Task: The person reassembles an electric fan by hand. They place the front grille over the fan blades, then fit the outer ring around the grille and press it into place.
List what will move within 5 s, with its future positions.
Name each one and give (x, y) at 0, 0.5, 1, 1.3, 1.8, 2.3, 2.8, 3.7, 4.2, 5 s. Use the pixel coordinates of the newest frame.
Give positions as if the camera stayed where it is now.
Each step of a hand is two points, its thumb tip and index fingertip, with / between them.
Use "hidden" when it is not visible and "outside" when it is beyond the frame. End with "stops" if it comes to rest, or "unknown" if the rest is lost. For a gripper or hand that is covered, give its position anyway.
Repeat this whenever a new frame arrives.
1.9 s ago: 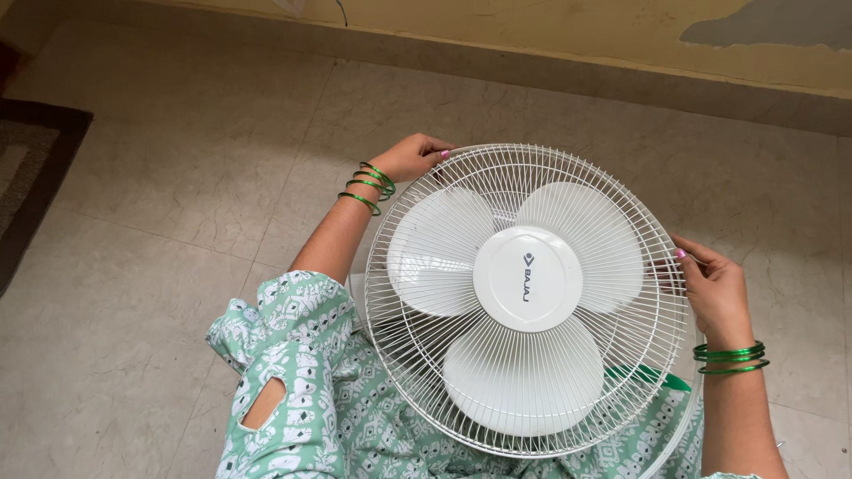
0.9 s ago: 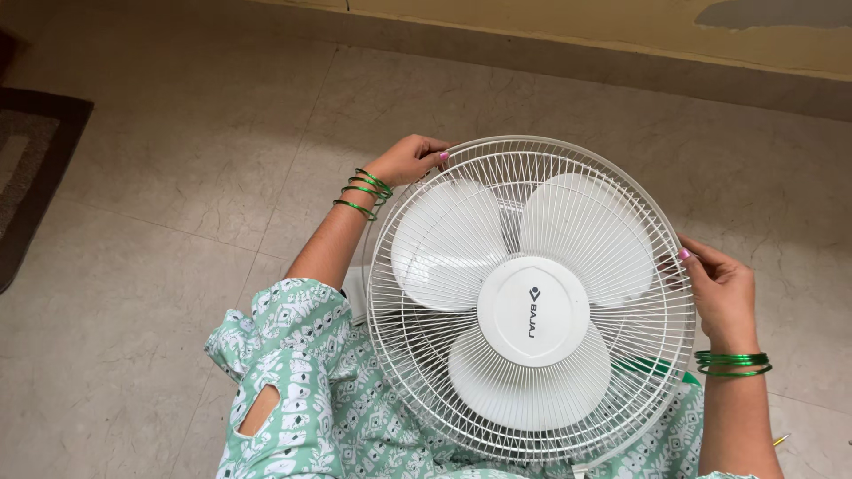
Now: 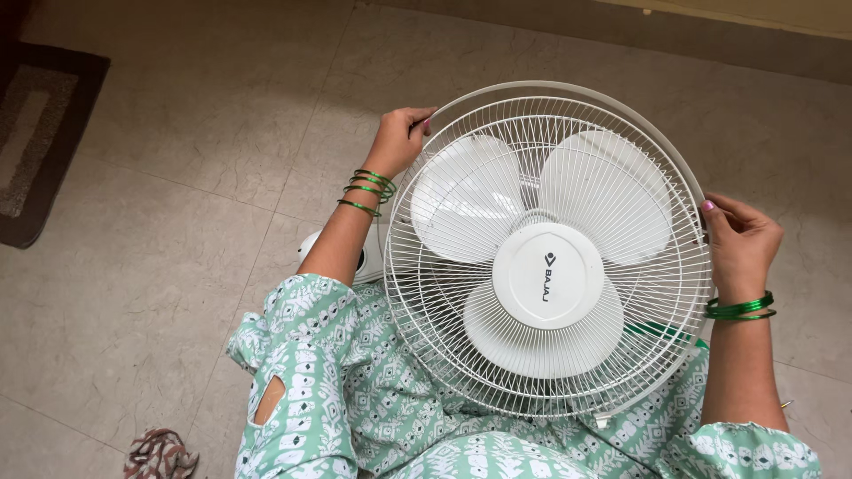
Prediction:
white wire front fan grille: (547, 266) (546, 264) (546, 265) (546, 277) (545, 297) (546, 318) (553, 307) (552, 266) stops
white plastic outer ring: (546, 255) (542, 260) (540, 263) (539, 270) (548, 267) (550, 285) (556, 271) (549, 274) stops
left hand: (424, 124)/(436, 111) (423, 129)/(436, 119) (426, 133)/(435, 122) (423, 152)/(434, 138) (397, 231)/(399, 218) (389, 293)/(390, 270) (395, 323)/(397, 291) (391, 283)/(401, 265) stops
right hand: (706, 205)/(707, 195) (709, 213)/(711, 203) (704, 214)/(706, 204) (701, 232)/(705, 222) (703, 272)/(707, 264) (705, 318)/(706, 302) (695, 370)/(696, 347) (713, 326)/(706, 309) stops

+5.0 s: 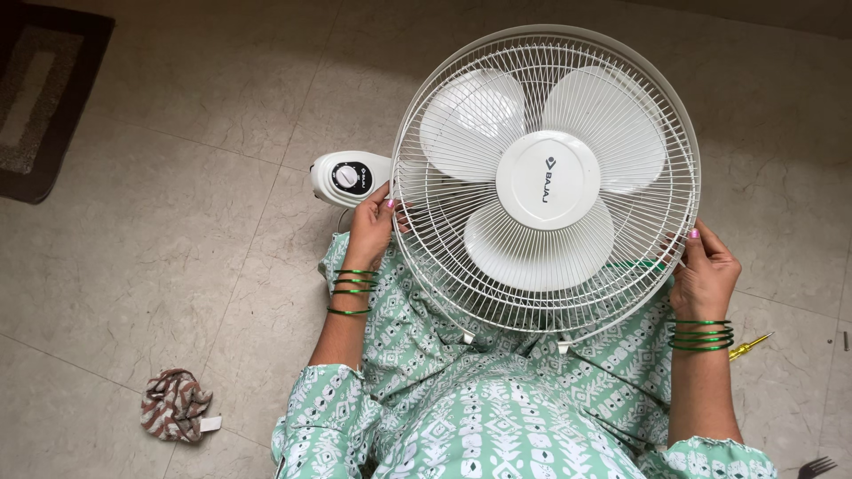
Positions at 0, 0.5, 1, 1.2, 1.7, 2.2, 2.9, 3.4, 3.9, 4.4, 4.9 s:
white wire front fan grille: (547, 181) (546, 187) (552, 190) (556, 189) (557, 181) (567, 179) (565, 169) (563, 166) (570, 173) (565, 174) (563, 171)
white plastic outer ring: (546, 186) (543, 191) (552, 183) (557, 180) (558, 184) (568, 186) (564, 176) (563, 172) (567, 175) (561, 182) (556, 179)
left hand: (395, 200)/(400, 178) (393, 206)/(398, 185) (401, 232)/(412, 219) (410, 246)/(419, 231) (448, 292)/(428, 269) (480, 304)/(453, 276) (499, 307)/(508, 294) (505, 313)/(514, 305) stops
right hand: (693, 230)/(690, 216) (693, 234)/(687, 221) (696, 253)/(682, 249) (696, 262)/(684, 254) (645, 296)/(647, 273) (589, 320)/(597, 299) (555, 320)/(573, 301) (548, 325)/(554, 309) (584, 237)/(607, 198) (684, 126)/(718, 115) (686, 123)/(708, 129)

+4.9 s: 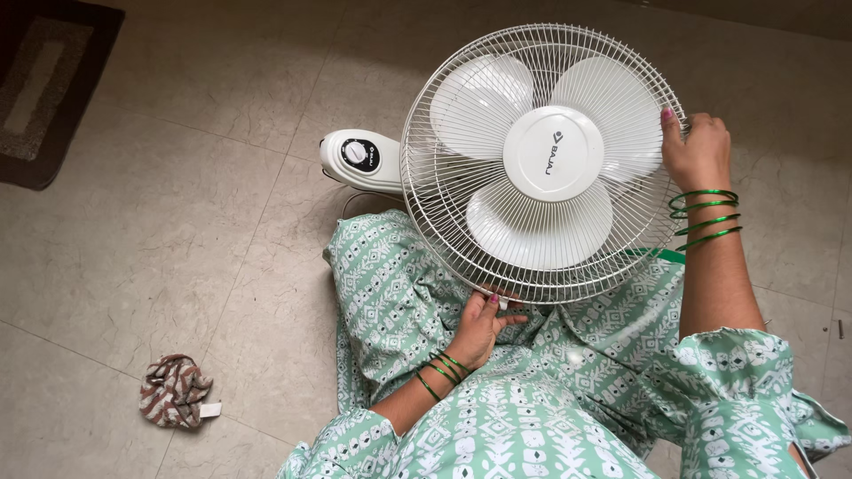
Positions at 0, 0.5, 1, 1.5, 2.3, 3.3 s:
white wire front fan grille: (550, 157) (545, 167) (583, 208) outside (763, 221) (763, 221)
white plastic outer ring: (545, 166) (547, 164) (516, 184) (402, 160) (475, 108) (593, 69)
left hand: (496, 293)/(506, 288) (484, 296)/(492, 294) (455, 301)/(453, 285) (331, 254)/(346, 254) (301, 207)/(294, 173) (287, 127)/(302, 112)
right hand: (669, 115)/(691, 122) (689, 111)/(695, 137) (790, 179)/(743, 208) (776, 251)/(767, 272) (688, 240)/(703, 241) outside

